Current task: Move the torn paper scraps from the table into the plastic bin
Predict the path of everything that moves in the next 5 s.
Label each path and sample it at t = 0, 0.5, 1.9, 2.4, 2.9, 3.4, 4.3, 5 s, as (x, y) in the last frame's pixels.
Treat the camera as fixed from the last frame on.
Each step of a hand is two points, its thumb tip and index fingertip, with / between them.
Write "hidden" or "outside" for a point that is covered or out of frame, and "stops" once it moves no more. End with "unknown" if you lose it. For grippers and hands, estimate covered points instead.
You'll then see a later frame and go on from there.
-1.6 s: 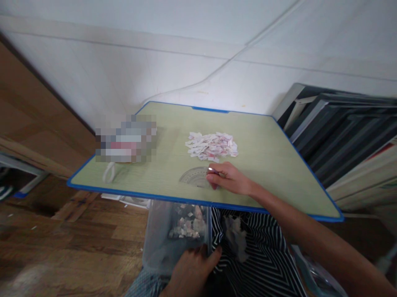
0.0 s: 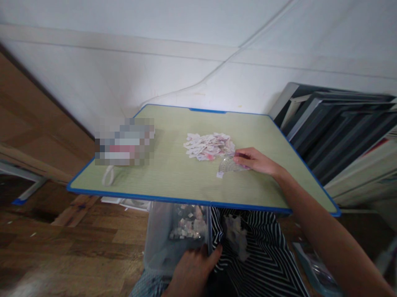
clear plastic protractor: (232, 164) (237, 171) (241, 176) (249, 189) (237, 161) (216, 174) (189, 191) (189, 192)
square white paper scrap: (220, 175) (227, 184) (235, 193) (248, 209) hidden hidden hidden hidden
right hand: (233, 160)/(242, 165) (237, 166)/(248, 169) (241, 170)/(253, 172) (244, 183)/(259, 181) (238, 157)/(247, 164) (219, 171)/(232, 178) (191, 189)/(205, 195) (190, 191)/(199, 196)

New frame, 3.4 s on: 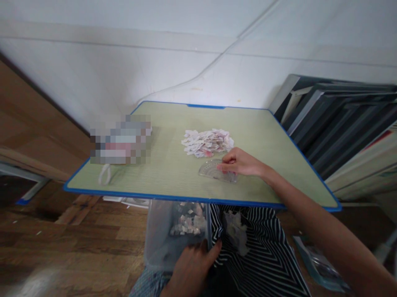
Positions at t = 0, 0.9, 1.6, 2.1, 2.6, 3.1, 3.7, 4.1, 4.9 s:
clear plastic protractor: (215, 171) (187, 188) (186, 189) (185, 183) (231, 146) (230, 146) (232, 146) (231, 146) (233, 150)
right hand: (217, 167)/(230, 174) (189, 187)/(203, 191) (188, 188)/(197, 193) (191, 177)/(199, 187) (236, 139)/(241, 151) (235, 143)/(242, 149) (238, 140)/(245, 149) (238, 140)/(244, 149) (235, 146)/(245, 153)

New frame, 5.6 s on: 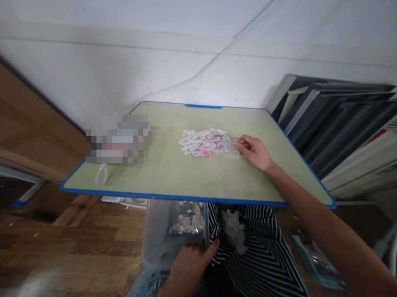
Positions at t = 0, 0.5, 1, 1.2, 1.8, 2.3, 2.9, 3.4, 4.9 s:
clear plastic protractor: (228, 146) (229, 149) (226, 156) (225, 152) (227, 155) (236, 172) (245, 177) (247, 182) (241, 183)
small white paper scrap: hidden hidden hidden hidden (217, 164) (231, 188) (242, 193) (247, 201) hidden
right hand: (233, 145)/(240, 151) (232, 147)/(240, 153) (229, 152)/(239, 158) (228, 151)/(236, 157) (229, 152)/(240, 157) (235, 166)/(246, 169) (241, 172)/(255, 171) (245, 175)/(258, 174) (238, 179)/(250, 177)

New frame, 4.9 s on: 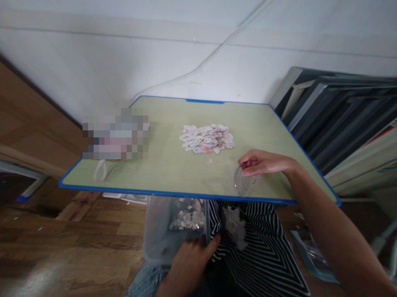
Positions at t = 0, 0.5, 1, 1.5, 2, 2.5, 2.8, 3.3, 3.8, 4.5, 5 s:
clear plastic protractor: (244, 180) (238, 173) (225, 169) (216, 171) (224, 155) (207, 165) (187, 180) (186, 185) (186, 184) (219, 139) (228, 146)
small translucent scrap: (210, 161) (210, 161) (210, 161) (210, 161) (210, 161) (197, 173) (181, 190) hidden hidden hidden hidden
right hand: (241, 176)/(253, 174) (236, 168)/(248, 169) (227, 167)/(238, 169) (217, 172)/(232, 168) (224, 150)/(235, 157) (208, 164)/(222, 168) (190, 178)/(205, 179) (188, 185)/(204, 184) (188, 184)/(204, 184) (222, 138)/(232, 144) (231, 144)/(245, 148)

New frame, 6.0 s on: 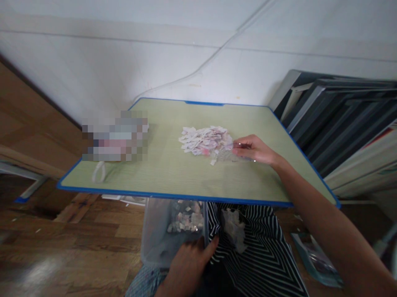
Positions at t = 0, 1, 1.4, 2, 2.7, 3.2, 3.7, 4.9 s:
small white paper scrap: (213, 163) (217, 162) (217, 160) (220, 160) (220, 154) (221, 160) (223, 168) (222, 165)
right hand: (231, 151)/(243, 155) (233, 154)/(247, 156) (233, 153)/(246, 155) (235, 151)/(249, 153) (235, 147)/(250, 151) (235, 150)/(249, 154) (238, 153)/(253, 156) (234, 155)/(249, 157)

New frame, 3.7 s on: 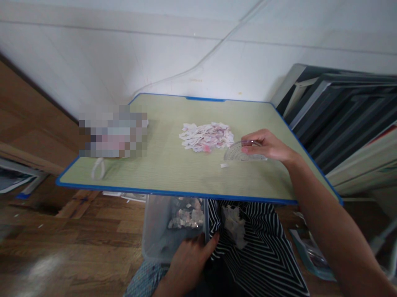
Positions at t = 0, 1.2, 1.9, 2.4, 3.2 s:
clear plastic protractor: (239, 152) (237, 155) (243, 158) (243, 163) (254, 178)
small white paper scrap: (224, 165) (224, 162) (225, 169) (228, 176) hidden
right hand: (241, 150)/(255, 153) (236, 152)/(251, 154) (242, 157)/(256, 158) (241, 162)/(256, 162) (252, 174)/(266, 170)

